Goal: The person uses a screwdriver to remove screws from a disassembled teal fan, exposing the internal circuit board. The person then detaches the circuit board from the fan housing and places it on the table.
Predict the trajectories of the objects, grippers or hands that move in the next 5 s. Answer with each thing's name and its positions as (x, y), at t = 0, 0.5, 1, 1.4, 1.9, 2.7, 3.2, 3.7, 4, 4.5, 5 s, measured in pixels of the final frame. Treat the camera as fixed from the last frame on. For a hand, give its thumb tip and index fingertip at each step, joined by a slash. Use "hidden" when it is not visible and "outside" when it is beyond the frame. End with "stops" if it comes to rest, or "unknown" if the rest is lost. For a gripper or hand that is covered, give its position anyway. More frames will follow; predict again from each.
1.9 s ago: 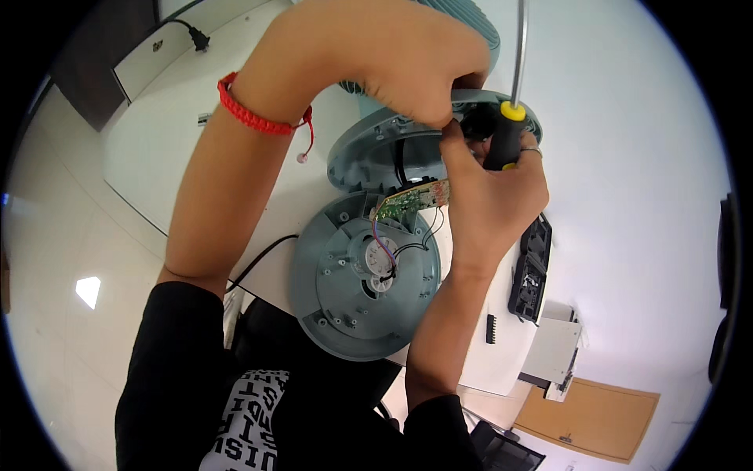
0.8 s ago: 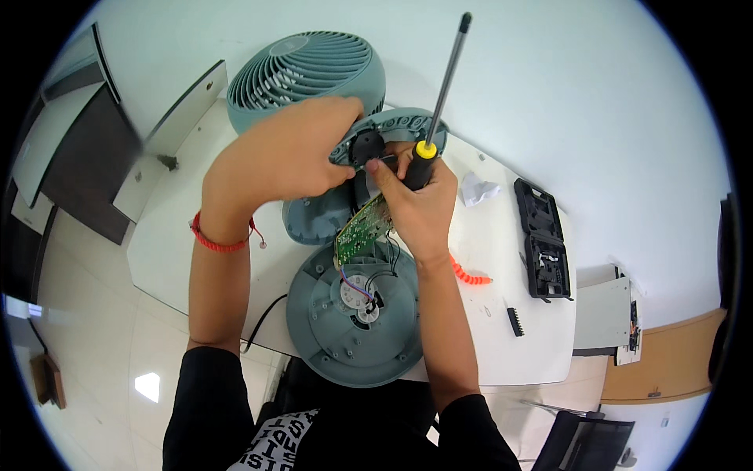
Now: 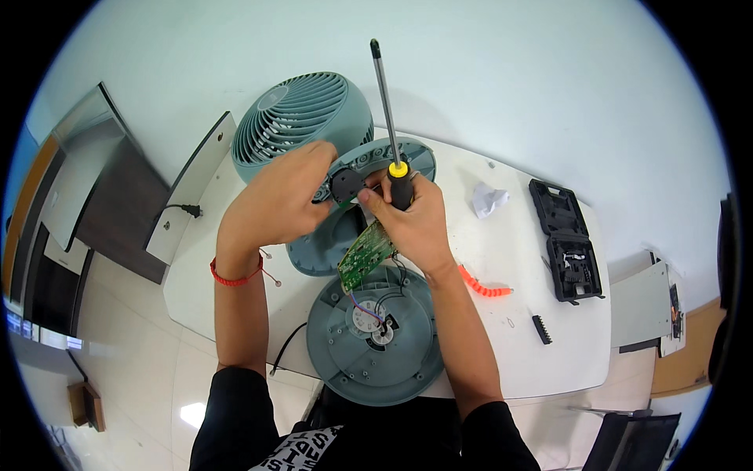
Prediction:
black and yellow screwdriver: (399, 170) (400, 167) (465, 166) (502, 267) (477, 261) (471, 252) (434, 99) (333, 85) (326, 88) (463, 87) (499, 303)
teal fan body: (332, 159) (334, 159) (340, 157) (347, 160) (350, 157) (346, 156) (330, 166) (318, 171) (321, 172) (335, 169) (338, 158)
green circuit board: (366, 254) (366, 254) (366, 254) (366, 254) (366, 254) (366, 254) (366, 254) (366, 254) (366, 254) (366, 254) (367, 238)
round black module with ribbon cable: (345, 184) (343, 185) (340, 185) (340, 186) (340, 186) (336, 186) (344, 183) (345, 184) (351, 208) hidden hidden
left hand: (326, 200)/(332, 166) (320, 198)/(326, 170) (341, 201)/(332, 159) (338, 198)/(337, 168) (339, 198)/(333, 166) (325, 210)/(326, 163) (333, 200)/(330, 169) (326, 200)/(328, 169) (325, 201)/(332, 164) (275, 265)/(252, 230) (319, 246)/(305, 233)
right hand: (362, 194)/(370, 186) (359, 191)/(370, 192) (437, 180)/(457, 186) (508, 303)/(528, 276) (492, 299)/(506, 270) (497, 310)/(507, 257) (421, 138)/(435, 131) (339, 138)/(353, 128) (340, 140)/(350, 131) (435, 127)/(444, 129) (487, 327)/(500, 304)

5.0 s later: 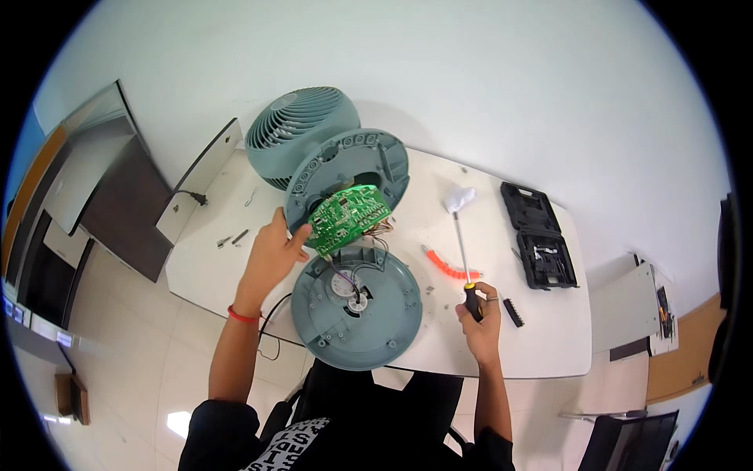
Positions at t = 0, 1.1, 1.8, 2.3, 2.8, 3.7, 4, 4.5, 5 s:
black and yellow screwdriver: (469, 286) (478, 306) (417, 317) (468, 303) (542, 333) (495, 241) (571, 289) (564, 321) (554, 332)
teal fan body: (327, 155) (304, 154) stops
round teal base plate: (356, 309) (358, 307) (313, 301) (296, 293) stops
green circuit board: (347, 218) (232, 244) stops
orange flexible screwdriver shaft: (448, 270) (448, 270) (448, 270) (448, 270) (448, 270) (473, 255) (549, 291) (544, 324) (544, 328)
left hand: (308, 226)/(297, 219) (375, 372)/(379, 356) (307, 362)/(304, 362) (337, 388)/(331, 367) (395, 227)/(388, 206) (441, 277)/(429, 253) (474, 274)/(471, 255) (482, 241)/(487, 234) (255, 290)/(262, 282)
right hand: (459, 308)/(471, 287) (479, 333)/(487, 314) (420, 345)/(428, 324) (463, 332)/(474, 313) (530, 357)/(541, 344) (474, 268)/(479, 262) (546, 303)/(552, 298) (544, 335)/(549, 331) (539, 353)/(537, 336)

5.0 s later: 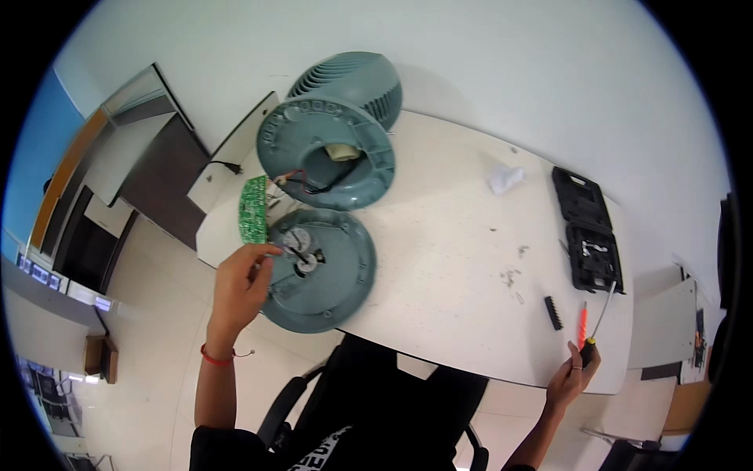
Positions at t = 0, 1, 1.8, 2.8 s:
black and yellow screwdriver: (591, 340) (335, 232) (448, 331) (456, 305)
left hand: (267, 259)/(275, 251) (280, 293)/(279, 274) (359, 264)/(370, 260) (470, 296)/(485, 275)
right hand: (572, 361)/(572, 342) (352, 250)/(375, 227) (502, 345)/(526, 342) (483, 367)/(495, 370)

